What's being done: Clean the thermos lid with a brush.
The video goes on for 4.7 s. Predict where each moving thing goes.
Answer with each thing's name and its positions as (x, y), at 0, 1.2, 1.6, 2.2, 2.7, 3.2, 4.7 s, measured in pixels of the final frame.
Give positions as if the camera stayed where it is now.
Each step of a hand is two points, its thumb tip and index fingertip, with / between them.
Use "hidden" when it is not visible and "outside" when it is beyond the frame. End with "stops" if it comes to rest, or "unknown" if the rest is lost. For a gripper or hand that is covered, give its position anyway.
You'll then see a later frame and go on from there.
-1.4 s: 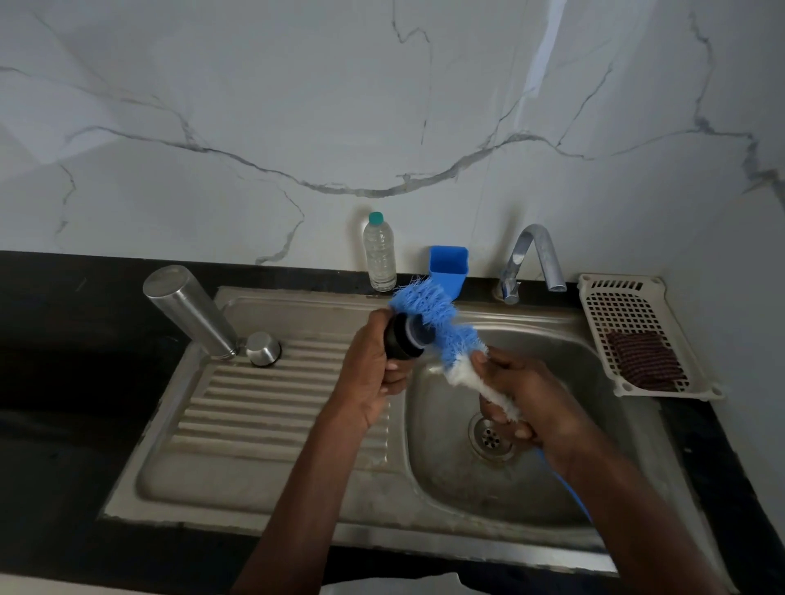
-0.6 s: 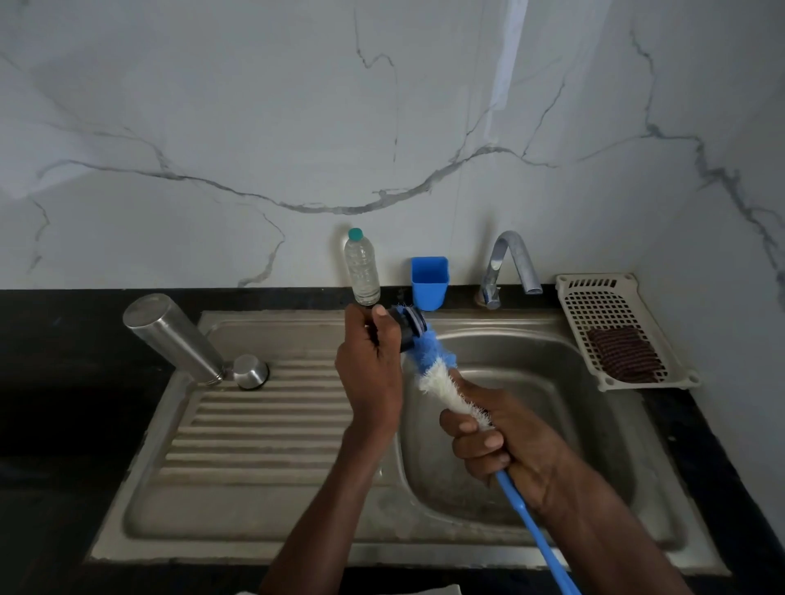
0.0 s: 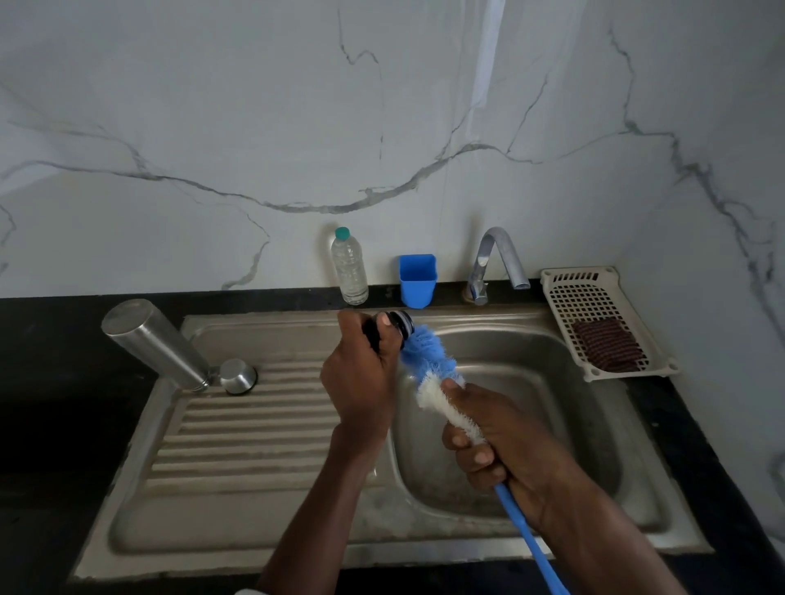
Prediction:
black thermos lid: (390, 329) (380, 352) (384, 354) (356, 361) (368, 358) (361, 336) (336, 332)
blue and white bottle brush: (445, 402) (449, 369) (441, 373) (421, 387) (411, 372) (420, 363) (410, 383)
left hand: (379, 314)/(367, 329) (394, 347)/(379, 325) (375, 329)/(383, 335) (346, 351)/(361, 362) (354, 340)/(372, 354) (347, 332)/(374, 330) (339, 326)/(349, 331)
right hand: (449, 384)/(428, 393) (446, 355)/(443, 347) (436, 365)/(435, 342) (423, 392)/(420, 359) (409, 381)/(410, 349) (421, 367)/(421, 344) (414, 385)/(412, 358)

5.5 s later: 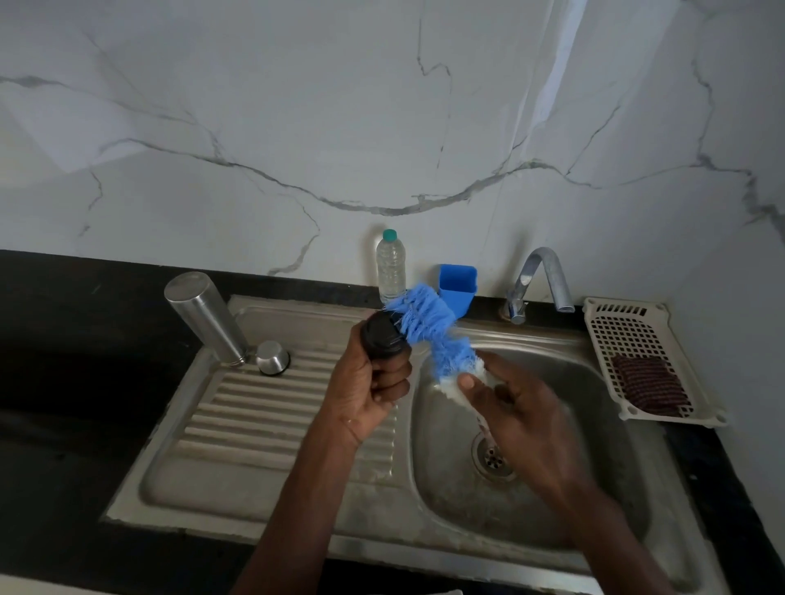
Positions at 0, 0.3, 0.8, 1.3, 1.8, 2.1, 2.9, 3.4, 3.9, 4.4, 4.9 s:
black thermos lid: (383, 335) (397, 357) (373, 343) (379, 354) (388, 358) (389, 367) (378, 357) (392, 353) (366, 356) (365, 333) (391, 361)
blue and white bottle brush: (464, 380) (442, 387) (440, 375) (433, 380) (436, 372) (429, 384) (445, 398) (435, 372) (418, 388) (432, 410) (466, 386)
left hand: (385, 319)/(408, 330) (398, 319)/(413, 338) (364, 335)/(381, 349) (363, 339)/(383, 352) (383, 347)/(400, 353) (398, 348)/(408, 359) (367, 334)/(381, 348) (363, 336)/(379, 354) (382, 330)/(385, 348) (366, 329)/(378, 345) (366, 330)/(381, 351)
right hand: (461, 371)/(454, 355) (443, 391)/(442, 356) (448, 363)/(449, 340) (439, 379)/(442, 345) (436, 386)/(443, 348) (436, 392)/(441, 353) (448, 407)/(451, 362) (433, 390)/(441, 344) (421, 403)/(428, 357) (438, 386)/(419, 397) (459, 368)/(452, 367)

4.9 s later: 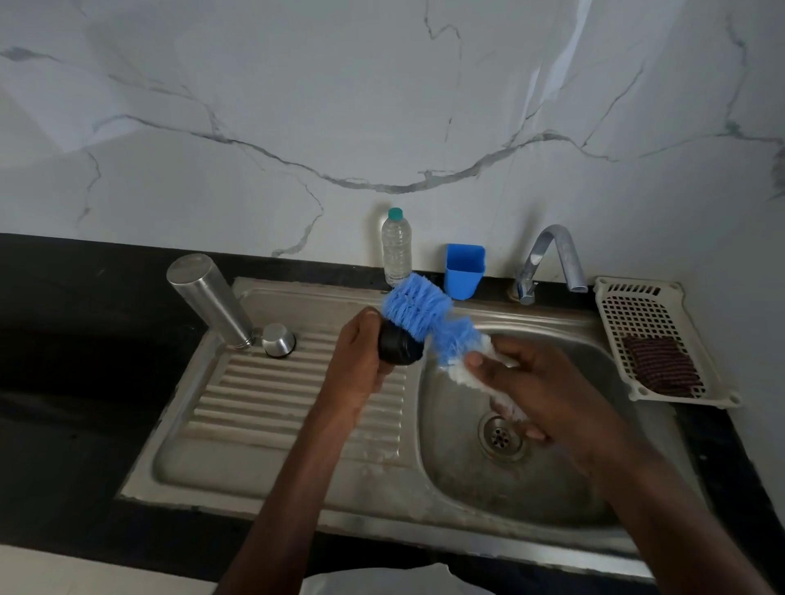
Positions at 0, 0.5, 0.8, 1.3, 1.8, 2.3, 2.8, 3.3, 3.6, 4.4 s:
black thermos lid: (399, 343) (386, 325) (392, 330) (387, 334) (367, 310) (365, 308) (364, 284) (406, 294) (412, 308) (408, 339)
blue and white bottle brush: (476, 369) (448, 360) (453, 340) (455, 355) (437, 357) (443, 364) (456, 349) (452, 356) (464, 345) (483, 379)
left hand: (373, 312)/(388, 334) (361, 301)/(359, 315) (382, 315)/(380, 315) (364, 309)/(372, 316) (358, 301)/(384, 305) (372, 311)/(390, 307) (354, 289)/(381, 284) (403, 304)/(384, 299) (405, 314)/(405, 314) (415, 322)/(421, 342)
right hand: (469, 352)/(461, 350) (439, 371)/(447, 328) (441, 337)/(445, 320) (443, 345)/(453, 348) (436, 329)/(420, 348) (441, 343)/(427, 361) (453, 322)/(436, 327) (449, 336)/(434, 366) (461, 324)/(450, 331) (480, 392)/(480, 344)

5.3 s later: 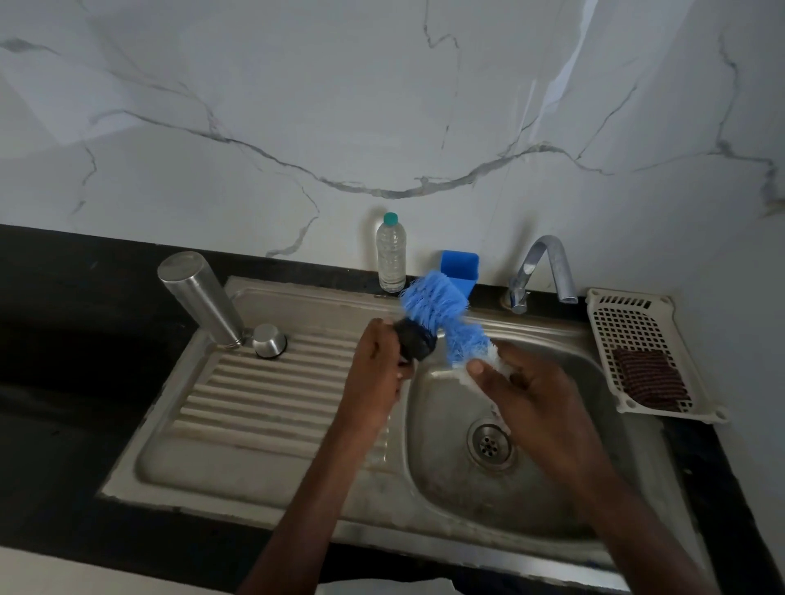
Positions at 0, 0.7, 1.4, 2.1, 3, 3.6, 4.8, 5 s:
black thermos lid: (413, 340) (394, 335) (328, 342) (315, 342) stops
blue and white bottle brush: (480, 366) (456, 400) (411, 367) (383, 384) (499, 357) (511, 208) (471, 224) (471, 224)
left hand: (394, 326)/(404, 342) (380, 322)/(404, 346) (336, 355)/(329, 319) (317, 358)/(313, 329) (412, 380)/(411, 342) (414, 360)/(414, 329) (415, 357)/(412, 326) (399, 365)/(400, 352)
right hand: (470, 359)/(468, 349) (457, 373)/(450, 409) (399, 343)/(393, 352) (366, 360)/(378, 366) (490, 360)/(486, 341) (500, 194)/(505, 222) (463, 258)/(479, 254) (440, 342)/(442, 350)

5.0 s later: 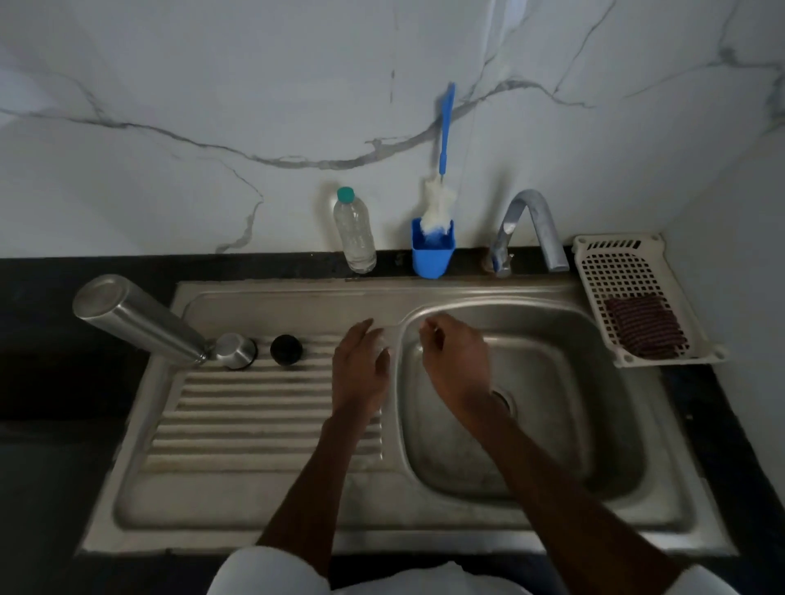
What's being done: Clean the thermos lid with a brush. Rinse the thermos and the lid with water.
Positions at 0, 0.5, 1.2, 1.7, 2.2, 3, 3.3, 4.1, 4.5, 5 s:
steel thermos bottle: (141, 320) (141, 320) (141, 320) (141, 330) (354, 367) (513, 355) (511, 344) (502, 356) stops
left hand: (382, 357)/(381, 342) (306, 431)/(313, 409) (222, 410)/(200, 392) (211, 410)/(204, 394) (289, 377)/(293, 364) (518, 288)/(512, 278) (516, 263)/(507, 263) (503, 264)/(509, 268) (507, 264)/(510, 261) (420, 341)/(401, 318)
right hand: (422, 333)/(425, 340) (369, 405)/(373, 394) (128, 368)/(112, 283) (117, 345)/(99, 289) (402, 368)/(416, 351) (502, 363)/(517, 341) (497, 355)/(517, 323) (488, 366)/(508, 334) (487, 365)/(507, 332) (495, 372)/(507, 333)

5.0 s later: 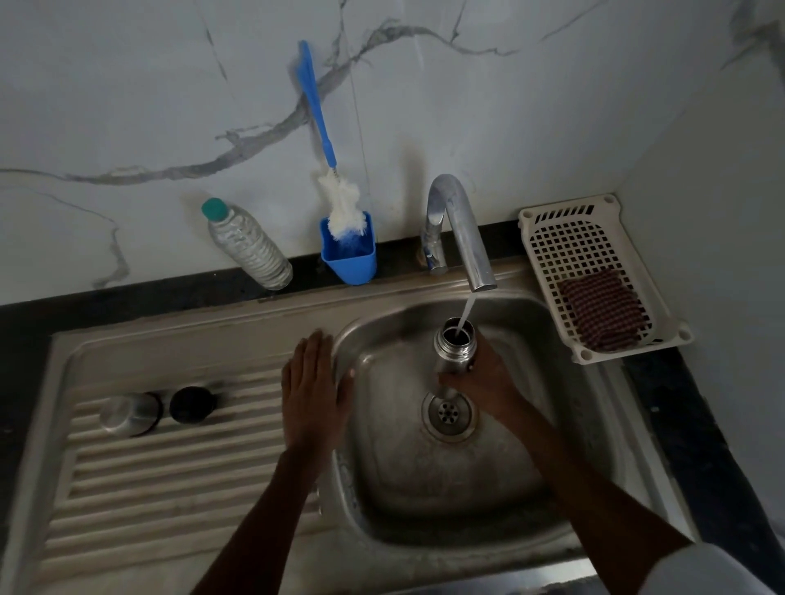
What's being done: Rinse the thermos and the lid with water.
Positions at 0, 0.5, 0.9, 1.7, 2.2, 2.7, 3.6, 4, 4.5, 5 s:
steel thermos bottle: (454, 356) (461, 358) (449, 364) (451, 340) (468, 325) (453, 392) (444, 358) (452, 355) (450, 361) (464, 328)
right hand: (443, 383)/(452, 337) (450, 385)/(454, 336) (440, 365)/(449, 345) (480, 336)/(444, 348) (488, 327)/(442, 337) (463, 352)/(447, 369) (440, 382)/(439, 333) (460, 383)/(450, 334) (450, 365)/(453, 343) (476, 327)/(441, 326)

